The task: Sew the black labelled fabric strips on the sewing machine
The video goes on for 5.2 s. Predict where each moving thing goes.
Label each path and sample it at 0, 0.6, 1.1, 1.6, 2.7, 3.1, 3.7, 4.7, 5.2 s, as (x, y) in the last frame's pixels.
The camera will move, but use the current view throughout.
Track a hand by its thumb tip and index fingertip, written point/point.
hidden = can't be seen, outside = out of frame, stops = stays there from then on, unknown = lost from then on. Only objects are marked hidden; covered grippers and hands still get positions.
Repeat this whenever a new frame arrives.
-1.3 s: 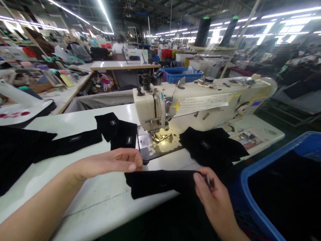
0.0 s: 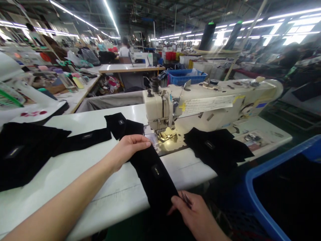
black labelled fabric strip: (153, 175) (155, 176) (155, 174) (155, 167) (155, 165) (155, 164) (154, 155) (152, 142) (149, 135)
metal thread snips: (187, 200) (179, 197) (181, 213) (178, 201) (175, 198) (174, 198) (177, 201) (167, 172) (163, 160)
left hand: (152, 144)/(150, 146) (159, 142)/(158, 144) (157, 151)/(163, 147) (156, 147)/(161, 142) (156, 147)/(160, 142) (155, 146)/(159, 141) (158, 181)/(167, 174) (156, 171)/(164, 163) (155, 159)/(161, 152)
right hand: (171, 195)/(170, 215) (166, 189)/(162, 209) (179, 197)/(169, 189) (176, 186)/(166, 181) (176, 185)/(167, 180) (176, 184)/(166, 178) (178, 187)/(168, 180) (169, 168)/(163, 163) (166, 157)/(163, 155)

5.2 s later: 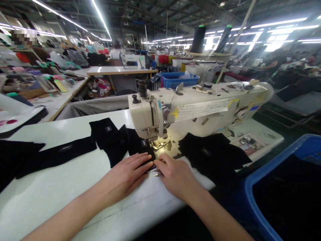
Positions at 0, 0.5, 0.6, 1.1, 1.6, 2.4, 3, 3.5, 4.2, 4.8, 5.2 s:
black labelled fabric strip: (139, 146) (133, 138) (132, 137) (127, 133) (127, 133) (118, 142) stops
black labelled fabric strip: (207, 154) (207, 154) (207, 154) (207, 147) (208, 147) (176, 184) (167, 181) (149, 193) (148, 200) (146, 197) (148, 197)
metal thread snips: (156, 173) (157, 167) (162, 170) (194, 159) (196, 160) (205, 177) (223, 181) outside (187, 218) (181, 220) outside
left hand: (146, 174)/(154, 165) (144, 164)/(151, 157) (144, 161)/(151, 155) (144, 155)/(151, 149) (144, 154)/(150, 148) (165, 175)/(164, 161) (134, 173)/(136, 174) (133, 147)/(136, 155) (145, 164)/(151, 152) (153, 154)/(153, 157) (147, 161)/(152, 159)
right hand: (160, 170)/(157, 167) (160, 164)/(156, 161) (164, 166)/(159, 161) (191, 160)/(192, 151) (193, 157)/(191, 158) (187, 171)/(185, 179) (201, 178)/(203, 183) (171, 223)/(159, 221) (165, 217)/(168, 229) (160, 223)/(164, 239) (178, 225)/(166, 212)

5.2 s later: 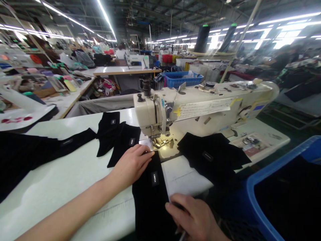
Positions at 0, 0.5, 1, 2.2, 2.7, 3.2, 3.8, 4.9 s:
black labelled fabric strip: (150, 189) (149, 182) (148, 178) (148, 176) (148, 173) (146, 168) (145, 150) (142, 138)
metal thread snips: (182, 236) (175, 222) (173, 216) (176, 219) (171, 212) (167, 197) (162, 182) (184, 160)
left hand: (150, 157)/(155, 155) (146, 152)/(152, 148) (147, 150)/(152, 147) (148, 152)/(153, 147) (148, 152)/(152, 146) (147, 147)/(151, 142) (151, 181)/(159, 172) (150, 163)/(155, 156)
right hand: (178, 217)/(167, 204) (174, 202)/(162, 197) (174, 198)/(162, 194) (172, 203)/(163, 195) (171, 199)/(162, 193) (170, 191)/(160, 187) (165, 177)/(158, 173) (185, 158)/(180, 155)

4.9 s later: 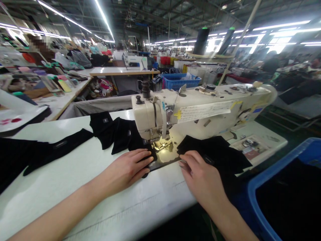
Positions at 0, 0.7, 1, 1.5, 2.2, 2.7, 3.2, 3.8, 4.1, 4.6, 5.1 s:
black labelled fabric strip: (140, 142) (134, 133) (133, 132) (132, 130) (119, 140) stops
black labelled fabric strip: (211, 155) (211, 155) (211, 150) (211, 150) (188, 175) (150, 216) (166, 216) outside (140, 227) (136, 217) (137, 209)
metal thread snips: (185, 165) (198, 166) (198, 164) (196, 163) (198, 171) (200, 180) (215, 174) (199, 239) (178, 200) (181, 207) (179, 219)
left hand: (148, 169)/(154, 160) (146, 156)/(152, 151) (146, 155)/(152, 149) (145, 154)/(151, 147) (135, 177)/(140, 160) (165, 182)/(164, 188) (148, 214)/(142, 222) (161, 221)/(175, 178) (152, 182)/(154, 185) (145, 159)/(141, 160) (145, 151)/(143, 155)
right hand: (185, 163)/(180, 159) (195, 161)/(193, 165) (191, 160)/(192, 162) (190, 157)/(188, 158) unknown

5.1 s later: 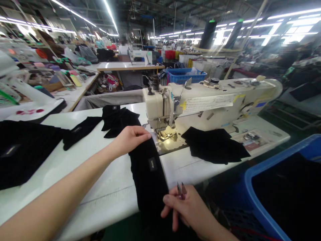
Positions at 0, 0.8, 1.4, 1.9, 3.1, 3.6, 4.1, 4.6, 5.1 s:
black labelled fabric strip: (149, 175) (153, 170) (154, 166) (154, 166) (153, 155) (152, 148) (151, 141) (152, 137) (150, 132)
metal thread snips: (181, 191) (183, 207) (180, 201) (179, 201) (176, 198) (172, 184) (168, 169) (165, 159) (166, 161)
left hand: (153, 137)/(151, 141) (153, 143)/(158, 142) (154, 140)/(158, 140) (154, 140)/(158, 139) (156, 191)/(170, 183) (158, 181)/(167, 172) (157, 169)/(164, 161) (154, 159)/(161, 153) (153, 151)/(159, 145)
right hand: (162, 193)/(166, 209) (177, 189)/(168, 184) (178, 186)/(168, 180) (179, 185)/(168, 180) (176, 186)/(167, 180) (173, 176)/(166, 173) (168, 164)/(164, 162) (166, 156)/(163, 154) (167, 158)/(164, 154)

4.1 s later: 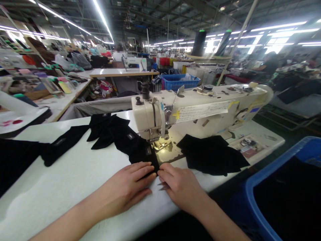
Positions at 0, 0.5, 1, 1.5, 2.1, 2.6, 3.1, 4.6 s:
black labelled fabric strip: (125, 138) (125, 138) (125, 138) (125, 138) (125, 138) (125, 138) (125, 138) (83, 170)
black labelled fabric strip: (144, 154) (145, 148) (142, 143) (139, 137) (137, 136) (135, 140) (128, 184) (64, 218)
metal thread snips: (164, 186) (159, 174) (161, 176) (164, 179) (164, 180) (169, 175) (164, 177) (111, 182)
left hand: (150, 188)/(158, 177) (147, 176)/(155, 167) (146, 165)/(153, 157) (146, 156)/(152, 150) (146, 155)/(152, 149) (142, 161)/(149, 152) (131, 218)/(143, 199) (54, 212)/(65, 196)
right hand: (163, 180)/(159, 177) (161, 169)/(158, 167) (162, 171)/(159, 167) (167, 175)/(161, 171) (168, 176)/(160, 173) (167, 171)/(163, 170) (161, 173)/(156, 169) (113, 182)/(106, 181)

